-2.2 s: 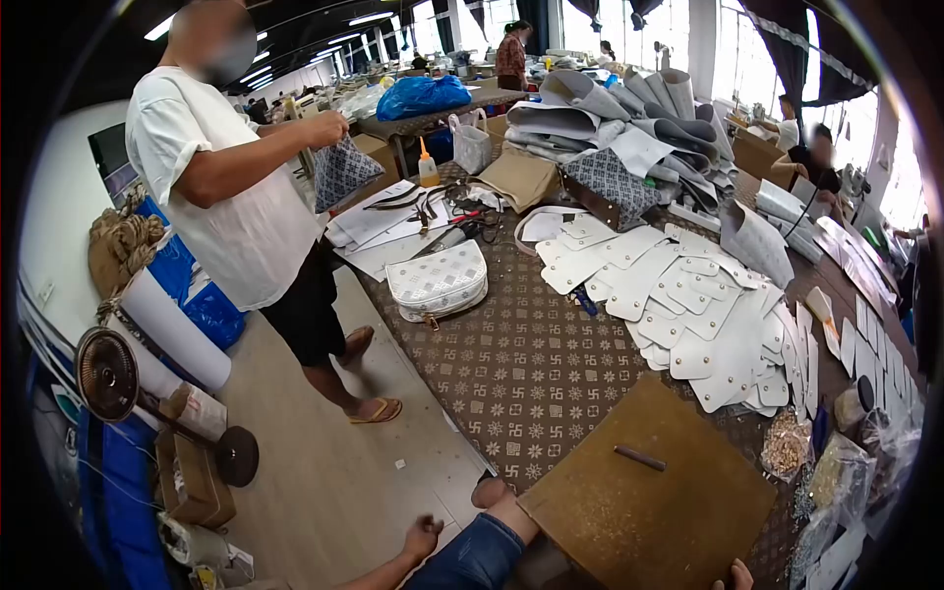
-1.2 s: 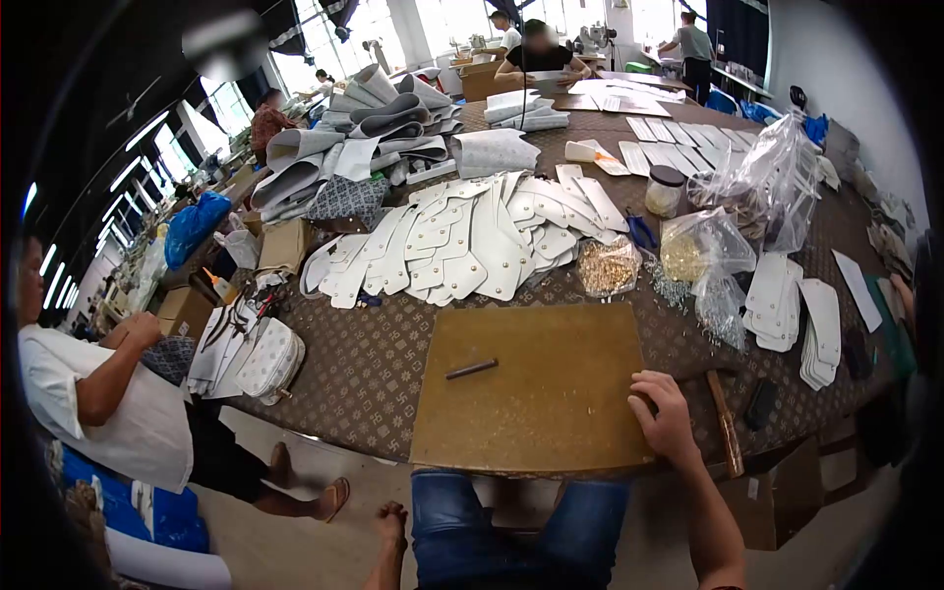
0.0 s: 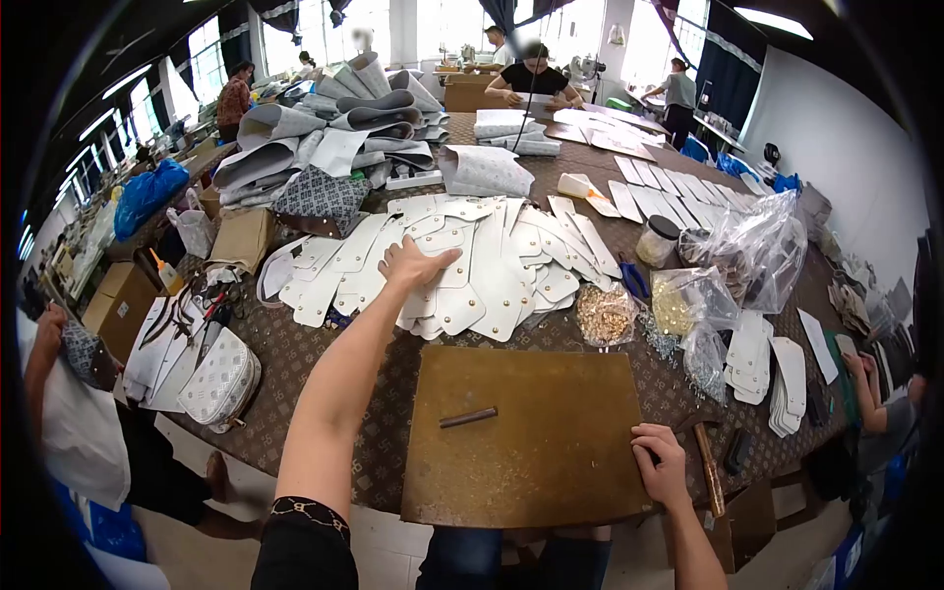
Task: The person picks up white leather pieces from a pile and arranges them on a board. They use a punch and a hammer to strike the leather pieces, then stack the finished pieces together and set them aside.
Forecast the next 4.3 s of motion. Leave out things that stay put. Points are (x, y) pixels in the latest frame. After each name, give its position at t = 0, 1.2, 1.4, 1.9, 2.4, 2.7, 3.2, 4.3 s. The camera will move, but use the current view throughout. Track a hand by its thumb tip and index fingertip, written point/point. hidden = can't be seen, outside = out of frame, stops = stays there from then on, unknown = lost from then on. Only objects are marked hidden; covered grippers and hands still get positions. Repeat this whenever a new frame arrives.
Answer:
metal punch rod: (469, 417) (610, 408) (661, 413) (679, 394) stops
white studded leather strip: hidden (429, 402) (467, 425) (498, 425) (502, 418) (486, 414) (443, 439) (439, 435)
white studded leather strip: hidden (428, 455) (470, 478) (517, 479) (511, 480) (515, 480) (519, 453) (519, 439)
white studded leather strip: hidden (467, 406) (502, 437) (542, 440) (538, 437) (532, 431) (612, 437) (571, 437)
left hand: (456, 258)/(406, 244) (417, 459)/(408, 426) (463, 496)/(448, 460) (511, 497)/(502, 471) (487, 441)/(487, 432) (471, 425)/(474, 419) (418, 462)/(412, 438) (520, 517)/(521, 477)
right hand: (638, 447)/(638, 443) (621, 421)/(621, 410) (650, 424)/(656, 411) (534, 447)/(520, 446) (540, 439)/(517, 446) (550, 421)/(531, 428) (629, 425)/(620, 414) (551, 517)/(570, 462)

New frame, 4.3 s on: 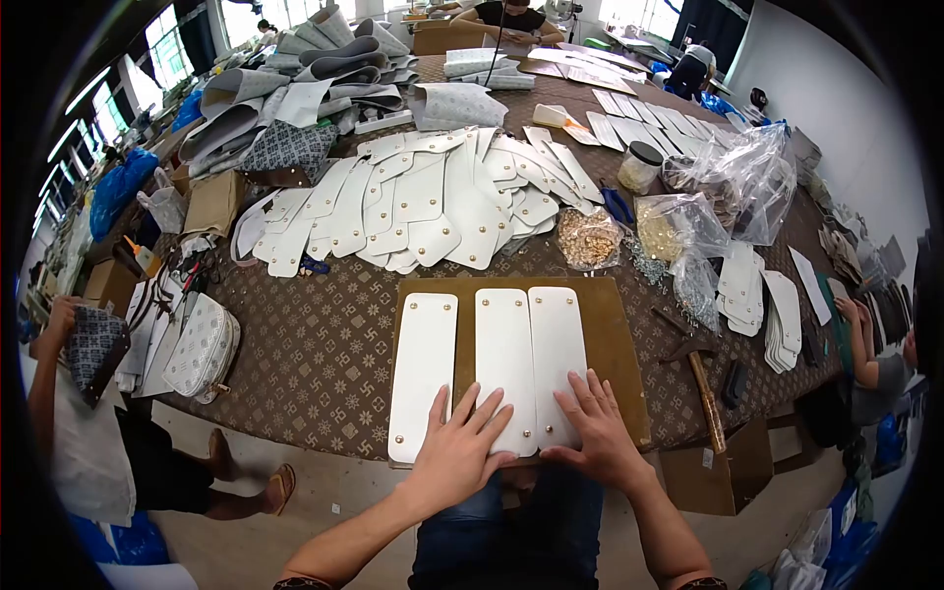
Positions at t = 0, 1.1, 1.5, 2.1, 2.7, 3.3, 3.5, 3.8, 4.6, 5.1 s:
white studded leather strip: hidden hidden (420, 190) (443, 175) (443, 123) (611, 312) (626, 378) (616, 372) (597, 363) (592, 359)
left hand: (512, 456)/(509, 411) (430, 422)/(416, 390) (417, 290)/(389, 262) (435, 188)/(425, 201) (430, 124)/(436, 135) (579, 361)/(574, 364) (605, 440)/(597, 431) (513, 433)/(513, 399) (471, 429)/(447, 385) (492, 451)/(479, 401)
right hand: (545, 455)/(561, 393) (583, 422)/(606, 383) (586, 417)/(604, 384) (590, 412)/(606, 385) (594, 408)/(606, 384) (639, 384)/(628, 357) (635, 385)/(633, 357) (618, 395)/(628, 364) (566, 407)/(590, 365) (567, 401)/(585, 358)

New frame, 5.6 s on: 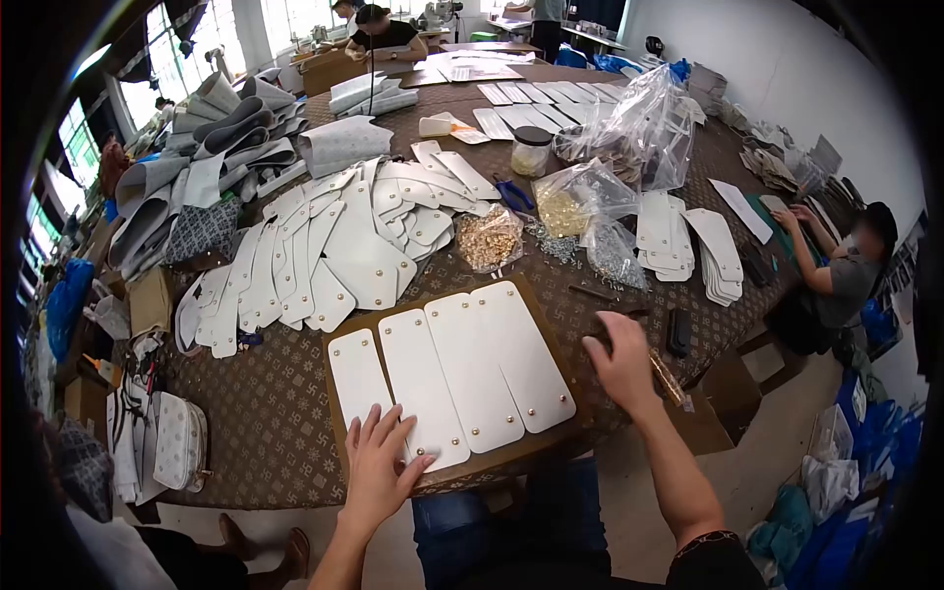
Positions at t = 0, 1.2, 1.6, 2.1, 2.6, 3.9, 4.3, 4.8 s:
metal punch rod: (593, 292) (374, 343) (329, 382) (313, 358) (318, 337) (327, 335) (325, 334) (355, 322)
wooden-handled hammer: (661, 369) (678, 351) (452, 409) (400, 415) (408, 406) (216, 277) (364, 342) (387, 333)
left hand: (434, 458)/(412, 421) (370, 340)/(369, 333) (319, 379)/(324, 375) (307, 355)/(304, 346) (318, 335)/(317, 322) (328, 345)/(330, 338) (327, 344)/(330, 337) (357, 332)/(359, 327)
right hand: (587, 345)/(601, 319) (667, 337)/(661, 334) (459, 403)/(450, 398) (404, 422)/(398, 416) (406, 423)/(403, 416) (289, 289)/(286, 280) (376, 363)/(388, 367) (401, 354)/(407, 356)

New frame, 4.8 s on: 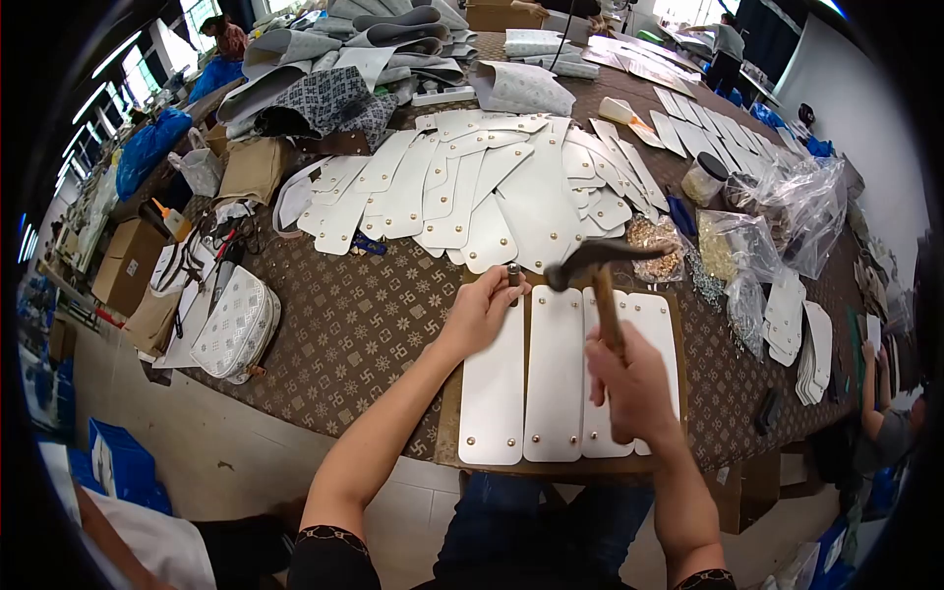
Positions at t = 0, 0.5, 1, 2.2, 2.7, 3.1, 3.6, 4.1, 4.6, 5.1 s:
metal punch rod: (513, 277) (518, 281) (549, 280) (588, 284) (593, 287) (596, 281) (604, 283) (637, 286) stops
wooden-handled hammer: (609, 322) (619, 334) (750, 290) (713, 309) (655, 352) (647, 375) (744, 294) (672, 382) (810, 313) (683, 320)
left hand: (515, 289)/(517, 285) (521, 293)/(524, 287) (548, 291)/(552, 286) (584, 293)/(586, 289) (587, 298)/(590, 288) (596, 287)/(596, 281) (604, 292)/(601, 285) (635, 294)/(630, 291) stops
right hand: (593, 342)/(592, 344) (593, 350)/(592, 356) (716, 325)/(706, 317) (692, 335)/(686, 338) (631, 363)/(629, 371) (634, 371)/(624, 379) (695, 309)/(695, 311) (661, 374)/(653, 385) (782, 329)/(771, 332) (659, 332)/(671, 335)

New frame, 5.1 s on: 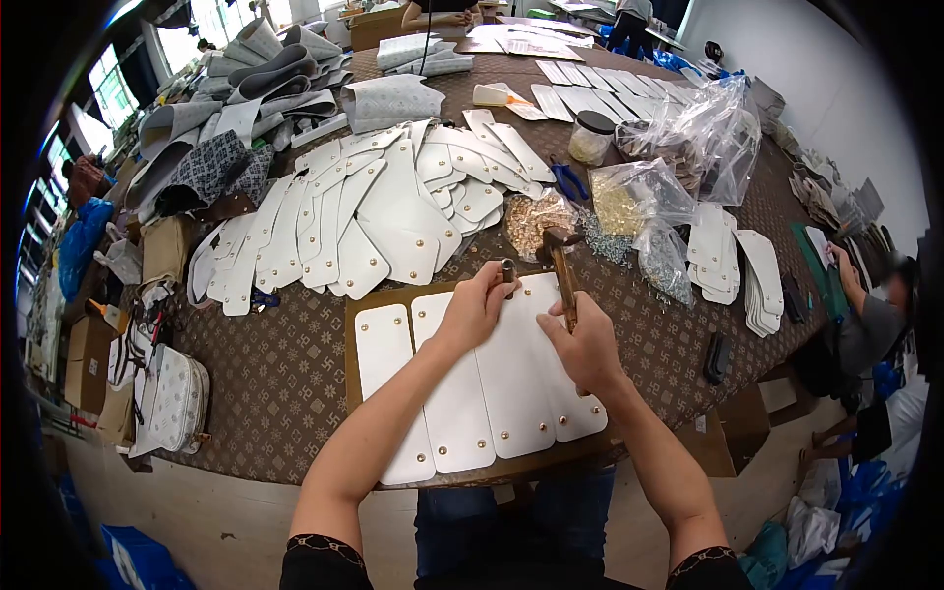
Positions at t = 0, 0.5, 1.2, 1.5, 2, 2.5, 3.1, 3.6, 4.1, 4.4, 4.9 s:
metal punch rod: (507, 273) (507, 273) (511, 276) (510, 273) (538, 267) (550, 263) (568, 270) (531, 263) (361, 463) (364, 456) (368, 456)
wooden-handled hammer: (568, 295) (564, 256) (731, 221) (580, 301) (663, 275) (629, 341) (617, 285) (618, 376) (621, 397) (564, 427) (474, 486)
left hand: (507, 285)/(502, 281) (509, 284)/(501, 284) (511, 288)/(510, 276) (511, 284)/(507, 281) (539, 278)/(534, 273) (554, 272)/(546, 270) (573, 275)/(569, 269) (531, 269)/(529, 263) (362, 464)/(361, 446) (369, 465)/(372, 451) (368, 467)/(370, 453)
right hand: (542, 315)/(559, 314) (555, 281)/(568, 279) (653, 259)/(628, 259) (555, 323)/(561, 335) (644, 304)/(634, 320) (609, 339)/(606, 356) (621, 297)/(624, 308) (592, 401)/(615, 403) (591, 409)/(608, 420) (547, 450)/(561, 459) (416, 538)/(440, 517)

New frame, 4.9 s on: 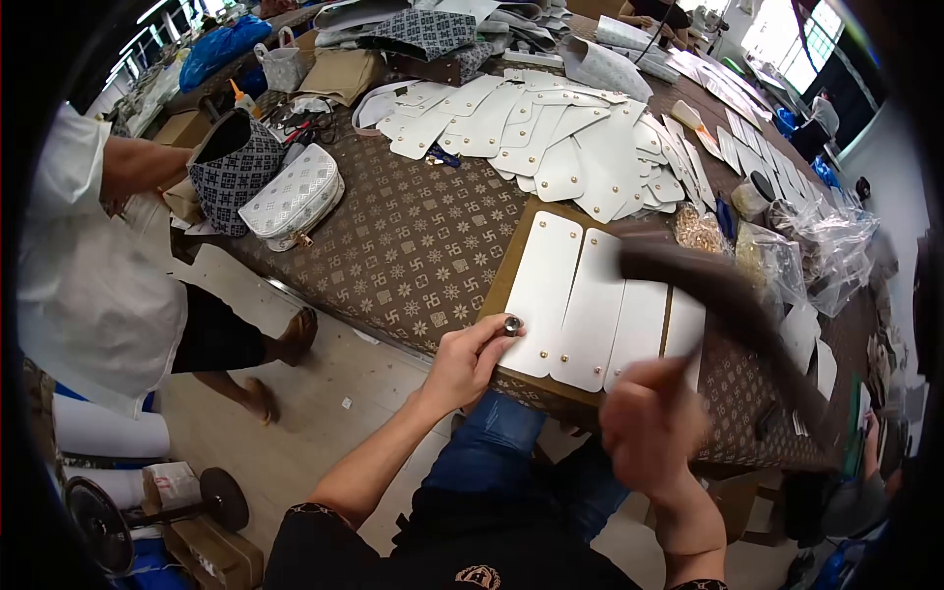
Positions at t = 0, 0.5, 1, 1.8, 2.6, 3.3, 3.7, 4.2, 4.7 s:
metal punch rod: (512, 326) (548, 331) (555, 339) (583, 345) (620, 357) (640, 357) (640, 359) (672, 371) (693, 371)
wooden-handled hammer: (686, 354) (630, 387) (611, 381) (755, 417) (847, 501) (751, 418) (710, 425) (858, 483) (746, 443)
left hand: (506, 337)/(515, 325) (547, 346)/(555, 330) (549, 356)/(559, 338) (575, 356)/(585, 342) (611, 366)/(624, 357) (631, 367)/(639, 354) (631, 373)/(639, 361) (663, 379)/(674, 370) (686, 377)/(697, 369)
right hand: (602, 393)/(617, 386) (608, 407)/(608, 414) (610, 408)/(623, 405) (669, 437)/(678, 433) (827, 497)/(807, 488) (725, 444)/(716, 446) (689, 441)/(686, 450) (836, 490)/(816, 486) (731, 450)/(722, 460)

